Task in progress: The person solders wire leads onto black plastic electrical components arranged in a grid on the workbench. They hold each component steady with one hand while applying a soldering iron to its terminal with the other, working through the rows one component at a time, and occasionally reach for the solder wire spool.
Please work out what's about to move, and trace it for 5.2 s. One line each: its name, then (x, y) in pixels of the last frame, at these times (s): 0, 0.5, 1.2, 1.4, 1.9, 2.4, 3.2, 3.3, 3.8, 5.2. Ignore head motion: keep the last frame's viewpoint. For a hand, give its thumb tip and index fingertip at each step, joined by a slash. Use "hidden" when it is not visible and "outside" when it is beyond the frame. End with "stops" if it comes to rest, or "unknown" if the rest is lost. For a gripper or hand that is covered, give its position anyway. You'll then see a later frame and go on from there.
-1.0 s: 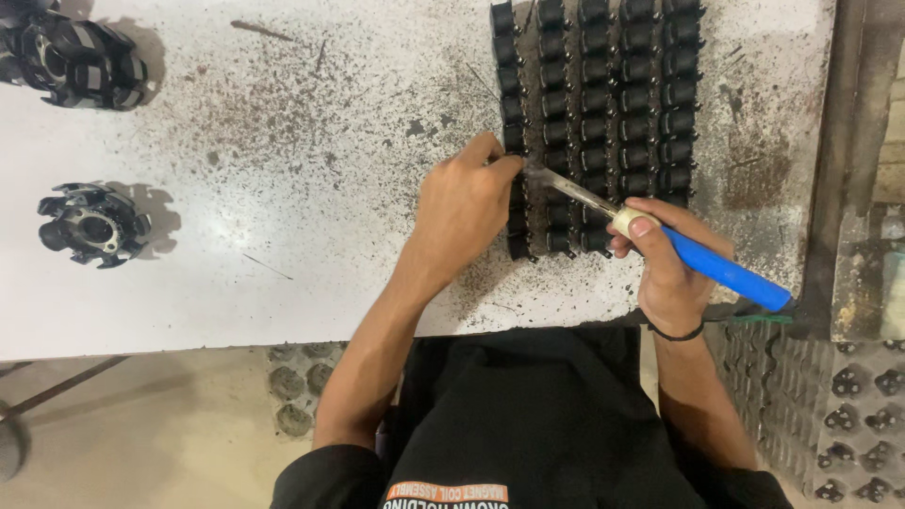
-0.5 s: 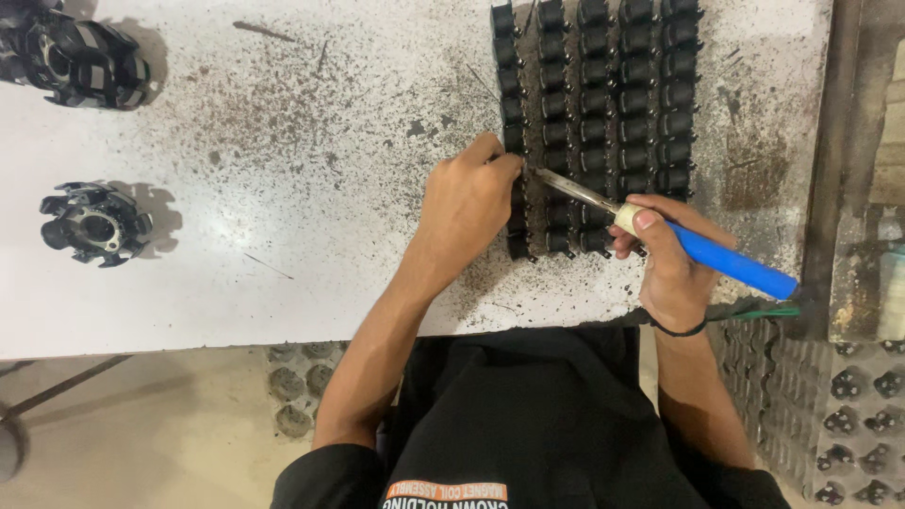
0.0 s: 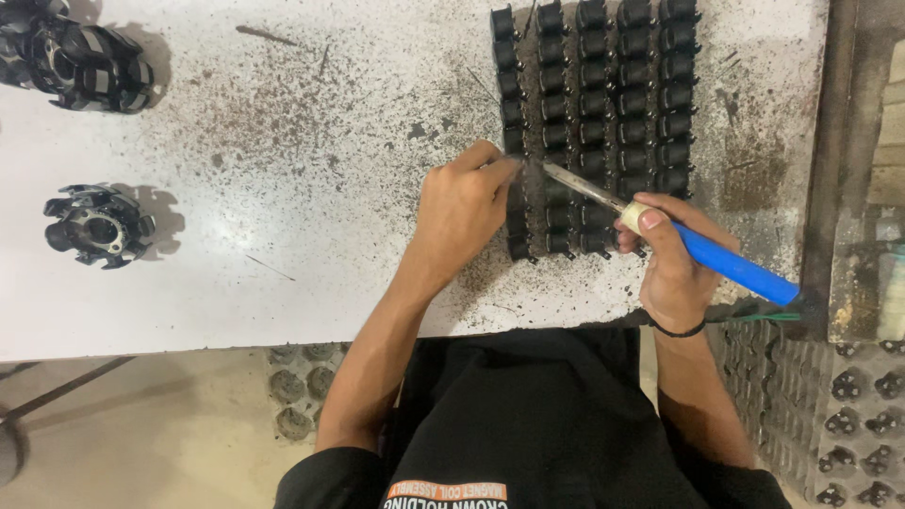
blue-handled soldering iron: (670, 233) (668, 235) (667, 208) (663, 211) (666, 205) (668, 202) (682, 194) (708, 184) (666, 171) (675, 165)
left hand: (504, 177)/(517, 163) (511, 168)/(516, 161) (499, 136)/(523, 111) (498, 153)/(512, 138) (504, 148)/(513, 143) (504, 148)/(522, 141) (512, 139)/(514, 135) (505, 146)/(518, 139) (495, 112)/(515, 98) (508, 112)/(518, 110)
right hand: (647, 216)/(638, 199) (644, 217)/(634, 201) (647, 191)/(640, 172) (641, 193)/(636, 172) (645, 184)/(634, 169) (651, 184)/(643, 167) (667, 173)/(655, 157) (689, 161)/(675, 148) (648, 151)/(639, 134) (656, 142)/(646, 128)

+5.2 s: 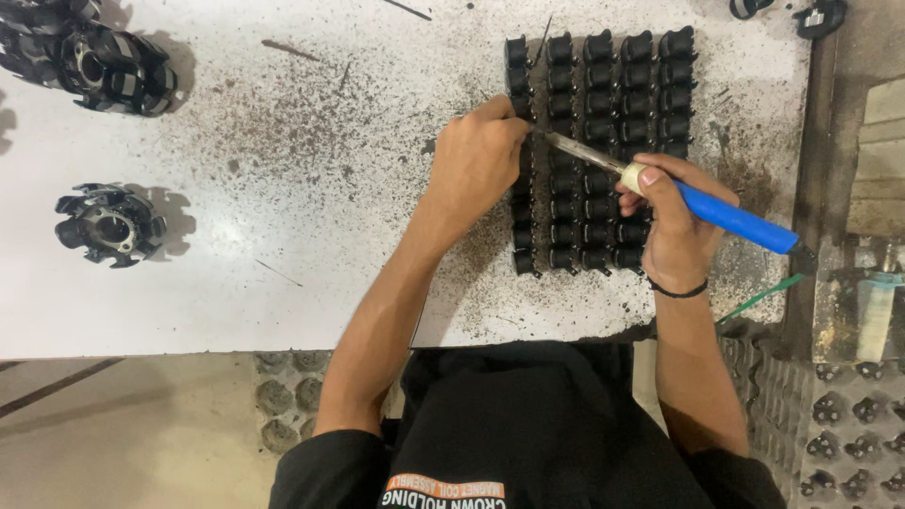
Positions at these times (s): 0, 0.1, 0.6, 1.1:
blue-handled soldering iron: (670, 191) (673, 188) (694, 178) (661, 166)
left hand: (514, 134)/(523, 133) (514, 134)/(523, 133) (519, 121)/(525, 126) (504, 92)/(531, 71)
right hand: (653, 169)/(643, 156) (651, 170)/(642, 154) (672, 157)/(662, 143) (642, 149)/(638, 134)

